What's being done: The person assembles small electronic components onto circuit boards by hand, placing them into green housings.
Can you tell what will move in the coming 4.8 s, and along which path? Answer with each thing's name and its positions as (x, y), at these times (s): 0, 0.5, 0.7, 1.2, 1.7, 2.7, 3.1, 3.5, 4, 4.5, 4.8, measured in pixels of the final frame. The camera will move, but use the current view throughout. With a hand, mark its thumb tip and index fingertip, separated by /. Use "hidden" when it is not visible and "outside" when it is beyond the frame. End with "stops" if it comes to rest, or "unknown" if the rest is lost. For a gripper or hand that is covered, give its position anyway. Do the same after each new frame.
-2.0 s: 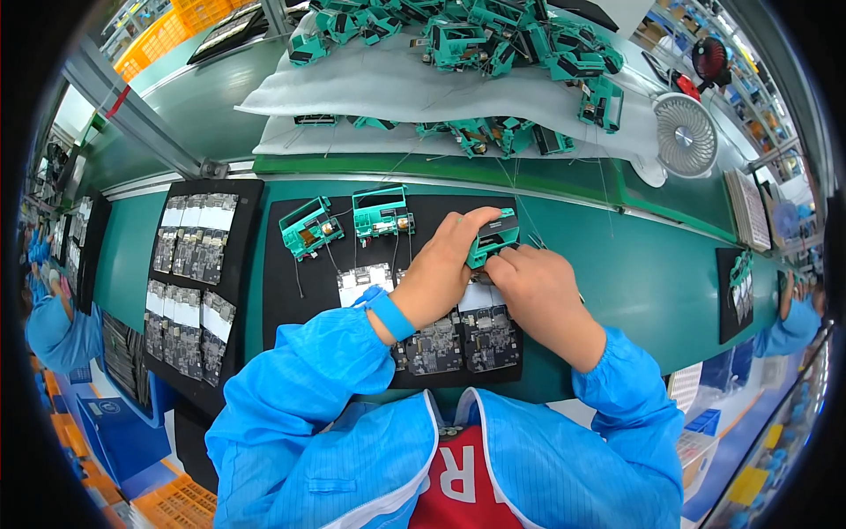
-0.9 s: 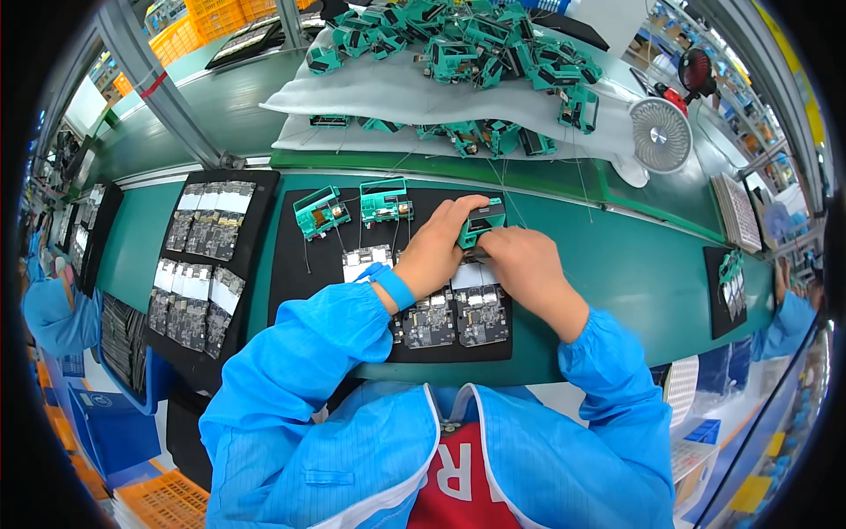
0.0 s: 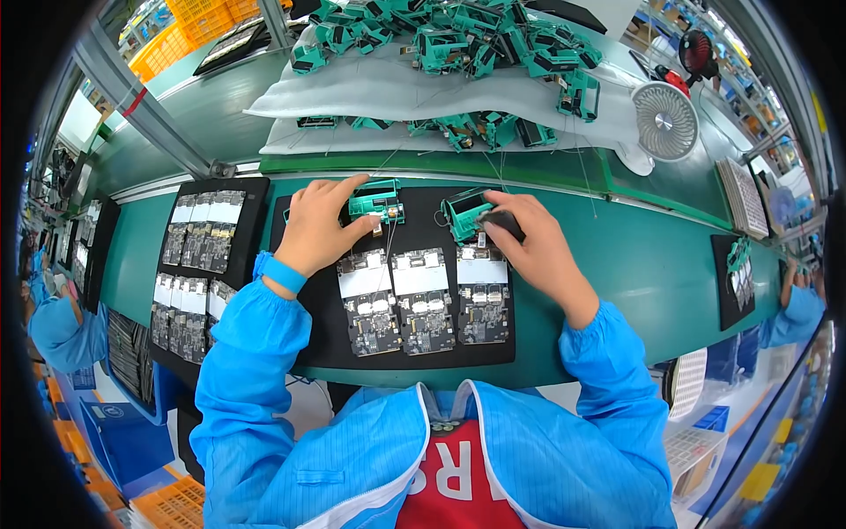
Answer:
green plastic housing: (375, 201) (413, 213) (412, 216) (414, 215) (418, 222) (429, 227) (431, 227) (428, 222) (387, 215) stops
green plastic housing: (310, 220) (310, 220) (310, 220) (310, 220) (310, 220) (310, 220) (310, 220) (310, 220) (317, 220) (339, 231) (343, 236)
circuit board with white label: (423, 300) (423, 300) (418, 302) (419, 303) (423, 303) (429, 271) stops
circuit board with white label: (369, 303) (369, 303) (369, 303) (369, 303) (369, 303) (369, 303) (369, 303) (369, 303) (369, 303) (368, 316) (376, 323)
small black and green tool: (501, 225) (432, 351) (437, 309) (435, 305) (442, 316) (437, 263) (423, 267) (429, 261) (397, 306) (388, 346) (392, 306)
left hand: (371, 222)/(360, 180) (412, 242)/(402, 184) (416, 247)/(403, 192) (420, 247)/(400, 187) (421, 253)/(412, 195) (417, 252)/(424, 198) (409, 256)/(427, 202) (404, 256)/(421, 194) (324, 228)/(297, 196) (346, 253)/(331, 203) (356, 262)/(336, 212)
right hand: (491, 230)/(495, 217) (425, 352)/(422, 337) (432, 326)/(434, 308) (425, 314)/(436, 297) (433, 324)/(442, 309) (443, 272)/(442, 261) (440, 271)/(435, 262) (448, 266)/(440, 254) (414, 314)/(401, 298) (386, 357)/(381, 338) (387, 320)/(394, 302)

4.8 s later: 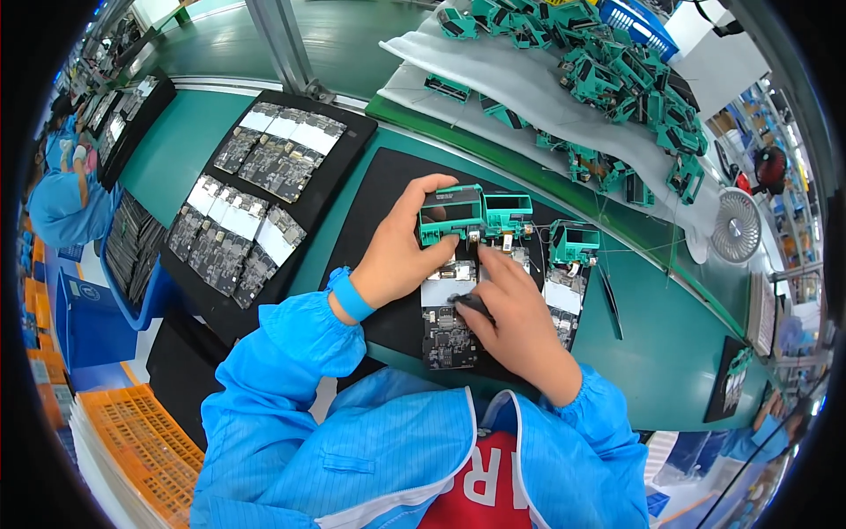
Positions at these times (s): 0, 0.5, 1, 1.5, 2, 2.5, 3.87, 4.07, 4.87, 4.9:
green plastic housing: (508, 216) (508, 216) (508, 216) (508, 216) (508, 216) (508, 216) (508, 216) (508, 216) (522, 224) (528, 226)
green plastic housing: (451, 216) (452, 229) (451, 227) (455, 228) (470, 232) (477, 233) (473, 226) (473, 221) (457, 237) (459, 240)
circuit board with white label: (562, 307) (562, 307) (562, 307) (562, 307) (562, 307) (562, 307) (562, 307) (562, 307) (594, 316) (597, 316)
circuit board with white label: (513, 261) (513, 261) (513, 261) (513, 261) (513, 261) (513, 261) (513, 261) (513, 261) (541, 316) (553, 312)
circuit board with white label: (448, 315) (449, 313) (449, 314) (449, 314) (442, 335) (442, 335) (442, 335) (442, 335) (475, 326) (480, 325)
small black and green tool: (471, 303) (468, 330) (469, 328) (470, 328) (487, 304) hidden hidden hidden (621, 351) (621, 351)
left hand: (453, 246)/(452, 188) (450, 261)/(453, 192) (450, 265)/(449, 192) (453, 264)/(458, 196) (450, 258)/(464, 198) (446, 262)/(479, 194) (470, 257)/(468, 183) (475, 252)/(463, 179) (382, 218)/(362, 181) (375, 221)/(358, 185)
right hand: (460, 315)/(475, 300) (462, 341)/(466, 323) (461, 338)/(468, 321) (462, 338)/(468, 320) (481, 309)/(479, 292) (493, 282)/(487, 271) (621, 338)/(638, 319) unknown

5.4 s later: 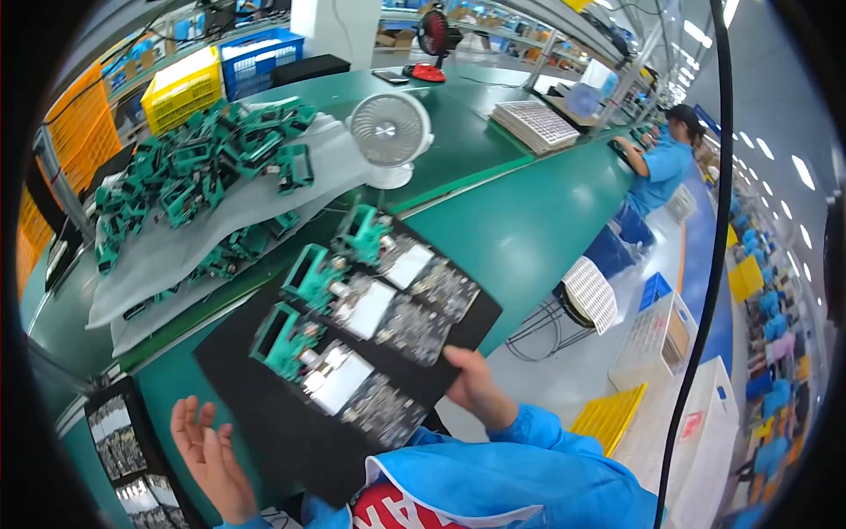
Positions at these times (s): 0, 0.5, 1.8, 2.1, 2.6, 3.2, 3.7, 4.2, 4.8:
green plastic housing: (362, 234) (534, 202) hidden hidden hidden hidden hidden hidden hidden
green plastic housing: (315, 278) (507, 207) hidden hidden hidden hidden hidden hidden hidden
green plastic housing: (287, 340) (481, 221) hidden hidden hidden hidden hidden hidden hidden
circuit board with white label: (426, 275) (558, 233) hidden hidden hidden hidden hidden hidden hidden
circuit board with white label: (389, 317) (537, 240) hidden hidden hidden hidden hidden hidden hidden
circuit board with white label: (360, 393) (512, 262) hidden hidden hidden hidden hidden hidden hidden
black foam mat: (344, 354) (502, 252) hidden hidden hidden hidden hidden hidden hidden
black foam mat: outside outside outside outside outside outside hidden (100, 409) (234, 355)
left hand: (204, 430)/(181, 399) (271, 413)/(265, 392) (264, 484)/(240, 472) outside unknown
right hand: (446, 352)/(426, 331) (562, 258)/(556, 251) (575, 198)/(570, 184) (488, 222)/(489, 208) (333, 339)/(309, 340) (324, 364)/(301, 364) (312, 396)/(289, 397) (237, 388)/(213, 375) (331, 288)/(333, 290)

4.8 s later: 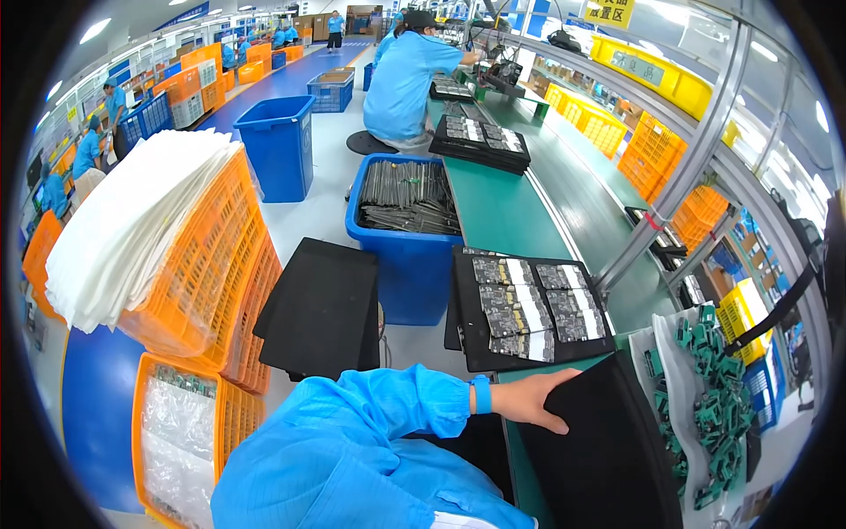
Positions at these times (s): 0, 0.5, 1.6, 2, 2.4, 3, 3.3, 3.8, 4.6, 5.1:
black foam mat: (601, 450) (567, 462) (549, 470) stops
circuit board with white label: (522, 346) (522, 346) (526, 353) (553, 371) (584, 426) (580, 449) (583, 455) stops
circuit board with white label: (571, 302) (571, 302) (598, 318) (615, 443) (590, 476) (617, 478) (617, 478) (617, 478) (617, 478) (598, 480)
circuit board with white label: (579, 327) (579, 327) (596, 346) (621, 482) (587, 513) (606, 512) (606, 512) (600, 511) (603, 510) (608, 506)
black tweezers: hidden hidden hidden hidden hidden outside outside (588, 520) stops
left hand: (563, 429)/(585, 371) (544, 430)/(565, 390) (513, 376)/(529, 355) (535, 395)/(550, 374) (560, 443)/(581, 426) (535, 489)/(565, 474) (536, 494)/(561, 481) outside/(565, 525) outside/(565, 528) outside
right hand: outside/(617, 527) (628, 514)/(622, 528) (624, 323)/(630, 326) (637, 444)/(640, 443) (590, 487)/(605, 479) outside outside (587, 520)/(593, 522) (586, 522)/(596, 517) (591, 524)/(599, 526)

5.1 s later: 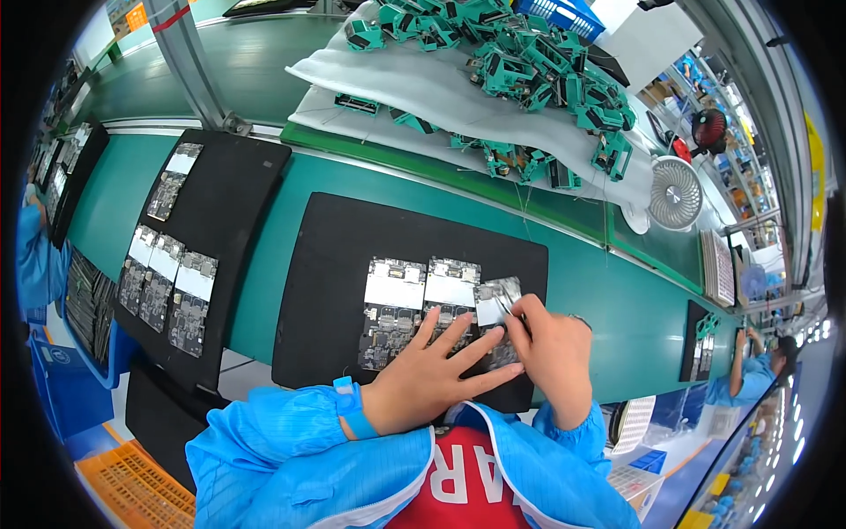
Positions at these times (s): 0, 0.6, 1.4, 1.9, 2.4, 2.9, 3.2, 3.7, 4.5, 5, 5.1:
circuit board with white label: (449, 299) (458, 309) (455, 294) (455, 303) (454, 303) (454, 327) stops
circuit board with white label: (498, 321) (514, 314) stops
black tweezers: (509, 309) (524, 302) (453, 292) (464, 291) (458, 289) (397, 290) (399, 288) (528, 250) (578, 292) stops
green plastic housing: hidden hidden hidden hidden hidden hidden hidden (510, 75) (480, 55) (464, 75) (430, 91)
green plastic housing: hidden hidden hidden hidden hidden hidden hidden hidden (591, 50) (587, 51) (578, 66)
left hand: (467, 392)/(511, 367) (445, 382)/(458, 341) (446, 381)/(460, 339) (448, 382)/(459, 342) (447, 382)/(461, 341) (411, 375)/(411, 330) (412, 374)/(413, 330) (399, 372)/(405, 333) (503, 99)/(515, 51) (452, 98)/(450, 52) (415, 110)/(415, 63)
right hand: (513, 319)/(523, 314) (528, 313)/(540, 315) (465, 307)/(476, 309) (469, 304)/(479, 304) (469, 302)/(470, 290) (409, 300)/(420, 295) (410, 301)/(410, 284) (523, 273)/(531, 249) (554, 70)/(560, 43) (570, 76)/(595, 41) (564, 96)/(590, 57)

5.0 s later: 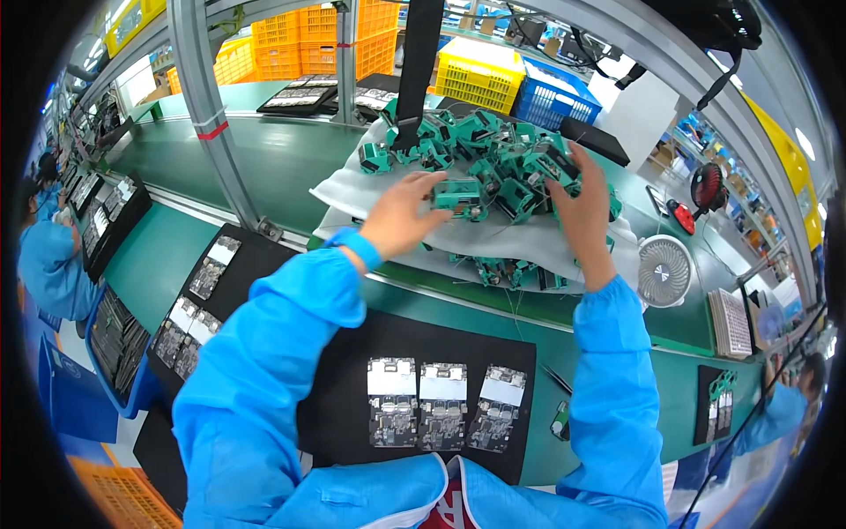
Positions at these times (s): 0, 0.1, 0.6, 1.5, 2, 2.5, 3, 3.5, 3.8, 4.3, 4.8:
small black and green tool: (562, 421) (562, 421) (562, 421) (562, 421) (562, 421) (562, 421) (581, 416) (533, 400) (576, 402) (485, 442) (489, 439)
green plastic housing: (459, 197) (429, 215) (367, 316) stops
green plastic housing: (553, 168) (537, 190) (416, 333) (427, 333) stops
green plastic housing: hidden hidden (515, 200) (486, 183) (528, 256) (504, 339) (508, 335) (533, 350) stops
left hand: (449, 218)/(447, 176) (416, 232)/(417, 189) (349, 330)/(360, 288) (452, 341)/(460, 311) (453, 316)/(466, 286) (497, 347)/(511, 296) (486, 347)/(504, 307) (518, 364)/(525, 315) (510, 363)/(522, 315) (509, 364)/(525, 316) (507, 367)/(529, 322)
right hand: (552, 185)/(570, 147) (543, 208)/(564, 166) (432, 312)/(429, 286) (489, 205)/(503, 186) (556, 249)/(540, 245) (534, 347)/(537, 320) (568, 424)/(599, 393) (515, 402)/(521, 394) (554, 396)/(561, 393) (467, 443)/(471, 430) (469, 441)/(475, 428)

